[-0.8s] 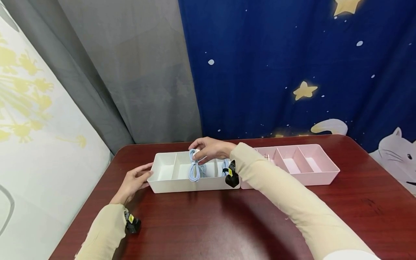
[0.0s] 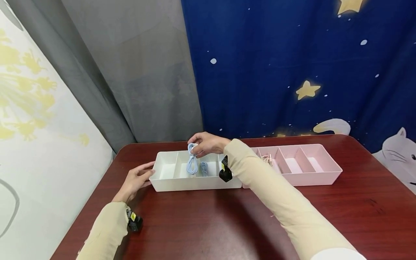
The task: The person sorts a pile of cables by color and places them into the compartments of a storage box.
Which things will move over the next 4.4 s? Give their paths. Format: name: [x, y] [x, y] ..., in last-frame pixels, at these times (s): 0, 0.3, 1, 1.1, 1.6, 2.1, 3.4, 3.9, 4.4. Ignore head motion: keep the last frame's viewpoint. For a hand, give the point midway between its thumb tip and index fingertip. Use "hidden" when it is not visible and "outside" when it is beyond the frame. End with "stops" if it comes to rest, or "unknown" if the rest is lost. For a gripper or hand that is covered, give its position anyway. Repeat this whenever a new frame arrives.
light blue coiled cable: [192, 160] [190, 161] [186, 162] [186, 163] [184, 166] [183, 168] [183, 169] [187, 170] [187, 170]
right hand: [185, 150] [183, 150] [180, 152] [179, 153] [177, 158] [176, 162] [177, 165] [177, 161] [180, 155]

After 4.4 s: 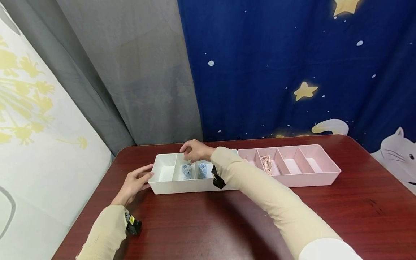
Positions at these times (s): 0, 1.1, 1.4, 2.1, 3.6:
right hand: [178, 157] [184, 158] [188, 156] [210, 162] [250, 161]

